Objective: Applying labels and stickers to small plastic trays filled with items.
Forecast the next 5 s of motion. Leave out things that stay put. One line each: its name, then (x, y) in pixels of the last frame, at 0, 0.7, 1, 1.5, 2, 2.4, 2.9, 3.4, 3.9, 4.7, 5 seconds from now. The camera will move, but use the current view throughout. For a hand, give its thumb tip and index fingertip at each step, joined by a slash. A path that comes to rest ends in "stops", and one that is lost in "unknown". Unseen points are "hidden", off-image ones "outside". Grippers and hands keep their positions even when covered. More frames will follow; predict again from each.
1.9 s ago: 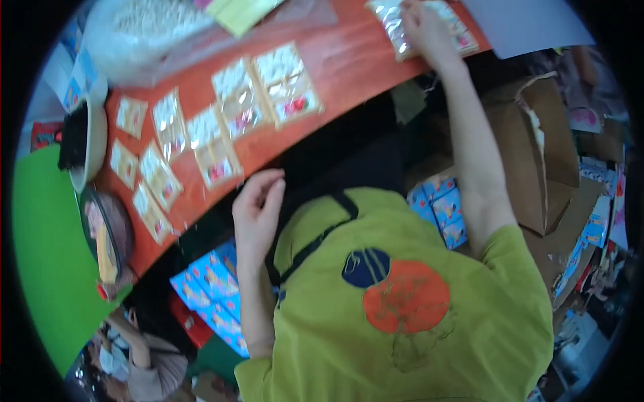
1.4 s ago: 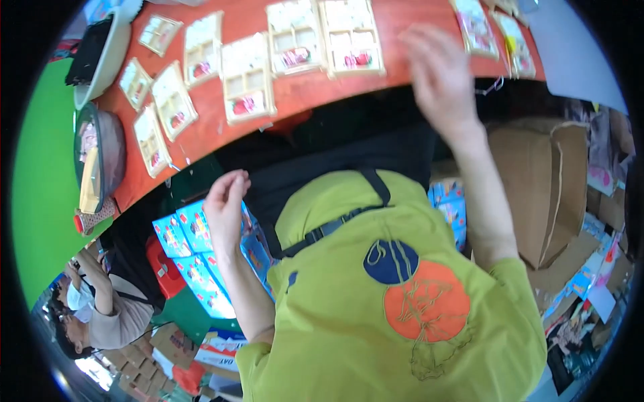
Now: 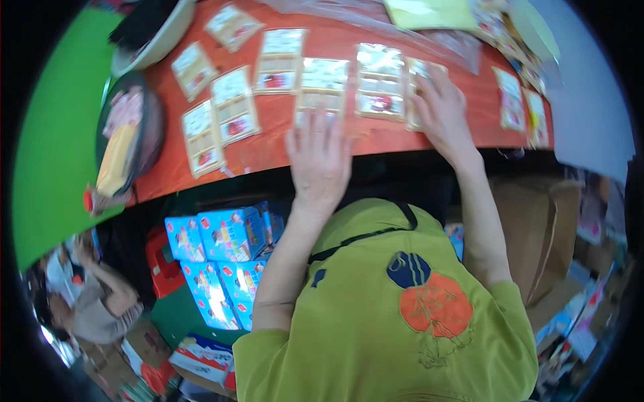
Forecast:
clear plastic lid: hidden (144, 128) (141, 129) (129, 133) (126, 113) (239, 50) (457, 97) (435, 94) (426, 91) (424, 103) (424, 103)
yellow sheet of colorful labels: (431, 12) (431, 12) (431, 12) (431, 12) (431, 12) (431, 12) (431, 12) (431, 12) (431, 12) (431, 12) outside
left hand: (346, 141)/(335, 113) (142, 151)/(137, 147) (140, 144)/(135, 143) (161, 153)/(139, 149) (141, 145)/(128, 142) (158, 122)/(146, 122) (412, 139)/(415, 118) (437, 143)/(440, 116) (432, 132)/(433, 111) (438, 66)/(433, 49) outside
right hand: (420, 98)/(419, 75) (429, 77)/(421, 57) (209, 127)/(195, 120) (140, 135)/(143, 139) (125, 130)/(132, 136) (270, 63)/(273, 62) (472, 112)/(478, 101) (446, 109)/(453, 101) (440, 109)/(450, 101) (441, 74)/(440, 55) (459, 9)/(456, 3)

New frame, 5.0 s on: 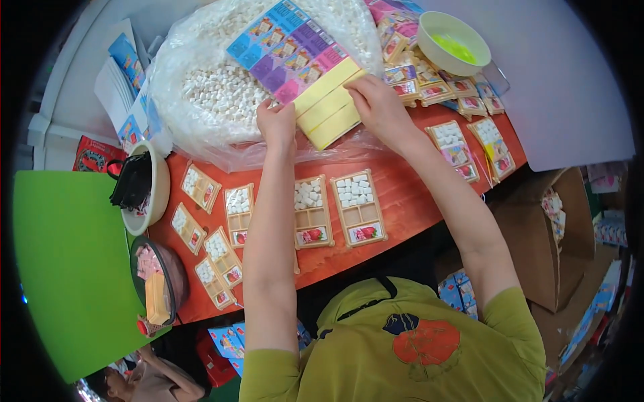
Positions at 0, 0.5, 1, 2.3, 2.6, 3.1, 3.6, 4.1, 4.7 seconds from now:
beige candy tray: (359, 208) (359, 208) (359, 208) (353, 210) (373, 213) (385, 226) (385, 226) (383, 222) (383, 251)
clear plastic lid: (359, 208) (359, 208) (359, 208) (353, 210) (373, 213) (385, 226) (385, 226) (384, 224) (384, 254)
yellow sheet of colorful labels: (300, 72) (304, 74) (300, 76) (333, 180) stops
pink label strip: (310, 74) (311, 67) (306, 68) (243, 184) (302, 228) (345, 223) (382, 222) (380, 224) (381, 259)
left hand: (290, 100)/(267, 100) (290, 98)/(268, 87) (288, 99)/(269, 89) (222, 201)/(227, 186) (284, 231)/(285, 219) (311, 235)/(309, 222) (362, 223)/(346, 207) (365, 219)/(353, 212) (364, 258)/(351, 254)
right hand: (353, 93)/(349, 87) (296, 97)/(292, 94) (291, 97)/(290, 93) (336, 198)/(336, 176) (359, 201)/(354, 178) (387, 169)/(369, 152) (404, 197)/(406, 169) (404, 203)/(396, 196) (393, 240)/(397, 222)

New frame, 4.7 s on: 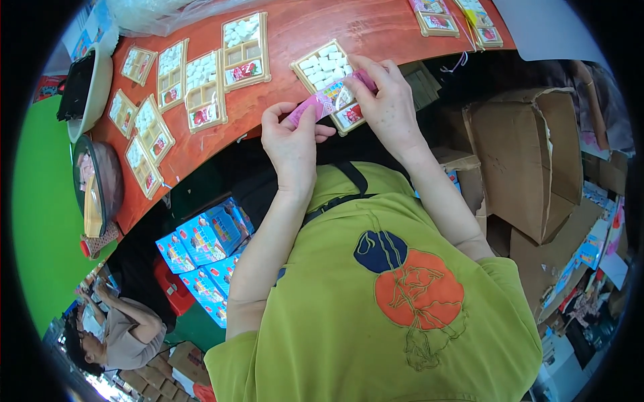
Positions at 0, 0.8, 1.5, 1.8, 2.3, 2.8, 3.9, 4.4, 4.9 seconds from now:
beige candy tray: (334, 86) (337, 95) (333, 102) (324, 116) (355, 179) (347, 77) (389, 9) stops
clear plastic lid: (334, 86) (335, 96) (331, 102) (323, 118) hidden hidden hidden hidden hidden
pink label strip: (332, 97) (344, 100) (346, 110) (349, 131) (357, 160) (347, 99) hidden hidden hidden
left hand: (311, 104)/(296, 104) (334, 95)/(340, 86) (337, 116)/(340, 102) (330, 143)/(336, 119) (354, 172)/(357, 144) (351, 118)/(334, 97) outside outside outside
right hand: (349, 82)/(354, 61) (349, 88)/(354, 67) (378, 98)/(373, 76) (373, 115)/(367, 108) (375, 155)/(361, 145) (374, 86)/(359, 66) outside outside outside

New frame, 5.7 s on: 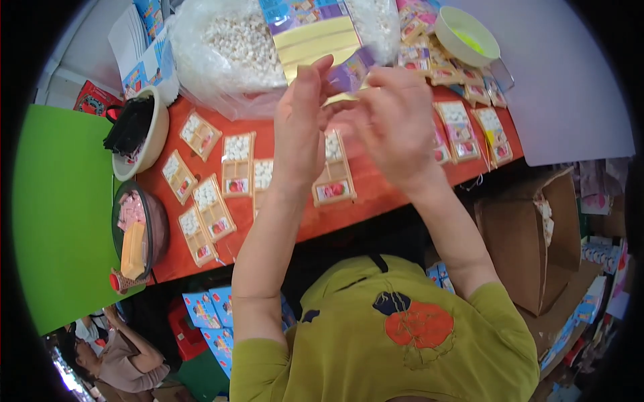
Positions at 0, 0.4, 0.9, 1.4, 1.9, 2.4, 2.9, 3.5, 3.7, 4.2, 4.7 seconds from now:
beige candy tray: (332, 169) (332, 169) (342, 177) (346, 174) (346, 173) (347, 177) (347, 177) (348, 177) (351, 197) (355, 210) (356, 216)
purple label strip: (349, 72) (255, 131) (275, 184) (310, 160) (297, 158) (339, 179) (346, 181) (342, 186) (348, 208) (352, 223) (367, 225)
left hand: (301, 58)/(320, 57) (219, 152)/(222, 137) (245, 204)/(242, 187) (283, 174)/(285, 159) (273, 175)/(264, 161) (310, 179)/(307, 167) (316, 182)/(301, 166) (317, 186)/(310, 183) (322, 209)/(319, 208) (323, 222)/(312, 216) (338, 224)/(332, 220)
right hand: (372, 96)/(374, 80) (317, 141)/(312, 127) (326, 158)/(325, 130) (335, 151)/(334, 135) (334, 164)/(334, 150) (369, 151)/(361, 128) (370, 156)/(371, 139) (371, 173)/(358, 166) (369, 200)/(363, 188) (365, 217)/(375, 191) (369, 225)/(378, 199)

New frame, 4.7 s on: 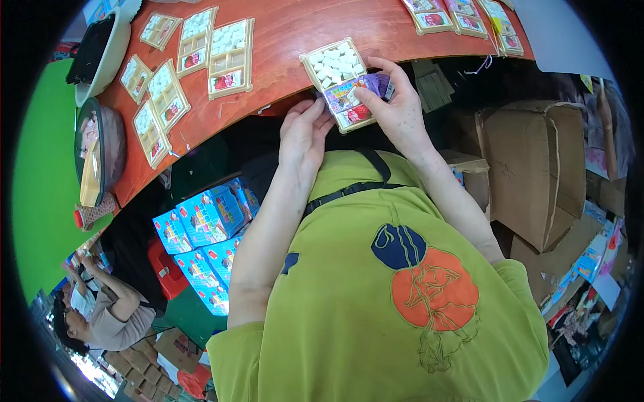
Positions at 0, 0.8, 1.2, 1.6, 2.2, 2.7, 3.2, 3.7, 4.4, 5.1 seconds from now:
beige candy tray: (341, 85) (354, 77) (350, 84) (330, 110) (400, 172) (323, 86) (391, 178) (399, 204) (384, 194) (339, 63)
purple label strip: (354, 92) (365, 83) (365, 98) (386, 126) (370, 156) (353, 94) (374, 150) (386, 171) (371, 164) (354, 85)
left hand: (318, 97)/(312, 97) (340, 84)/(354, 78) (347, 102)/(357, 98) (342, 131)/(356, 113) (369, 153)/(388, 135) (331, 111)/(343, 96) (367, 159)/(380, 133) (372, 164)/(390, 133) (367, 159)/(364, 132) (356, 87)/(348, 59)
right hand: (357, 91)/(368, 62) (365, 84)/(385, 53) (394, 90)/(392, 63) (412, 108)/(403, 101) (438, 93)/(419, 76) (395, 80)/(389, 71) (396, 121)/(391, 118) (398, 166)/(392, 153) (382, 151)/(383, 141) (361, 72)/(360, 43)

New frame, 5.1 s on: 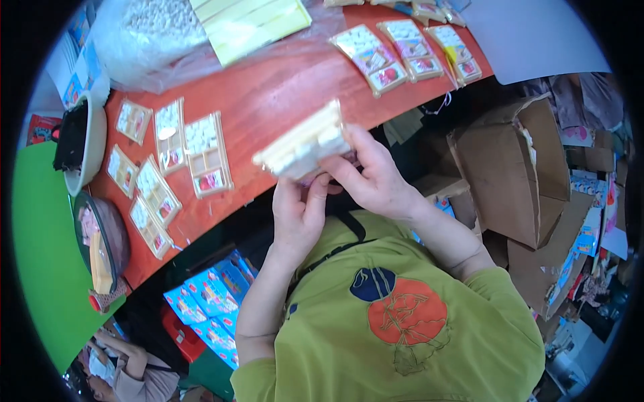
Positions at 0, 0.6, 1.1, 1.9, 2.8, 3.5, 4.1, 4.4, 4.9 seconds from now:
beige candy tray: (305, 144) (373, 50) stops
beige candy tray: (207, 154) (207, 154) (232, 146) (257, 144) stops
yellow sheet of colorful labels: (252, 22) (252, 22) (252, 22) outside outside outside (246, 5) (237, 3) outside
purple label strip: (322, 171) (372, 56) (373, 51) stops
purple label strip: hidden hidden hidden outside outside outside outside outside (220, 24)
left hand: (324, 173)/(312, 145) (309, 157)/(301, 141) (266, 165)/(238, 156) (194, 18)/(196, 18) (202, 2)/outside (205, 5)/(207, 2) (202, 7)/(203, 10) (193, 9)/(189, 12) (190, 57)/(218, 47)
right hand: (325, 163)/(319, 130) (378, 39)/(382, 29) (290, 79)/(278, 64) (238, 17)/(233, 17) (205, 2)/(202, 0) (207, 5)/(205, 4) outside unknown

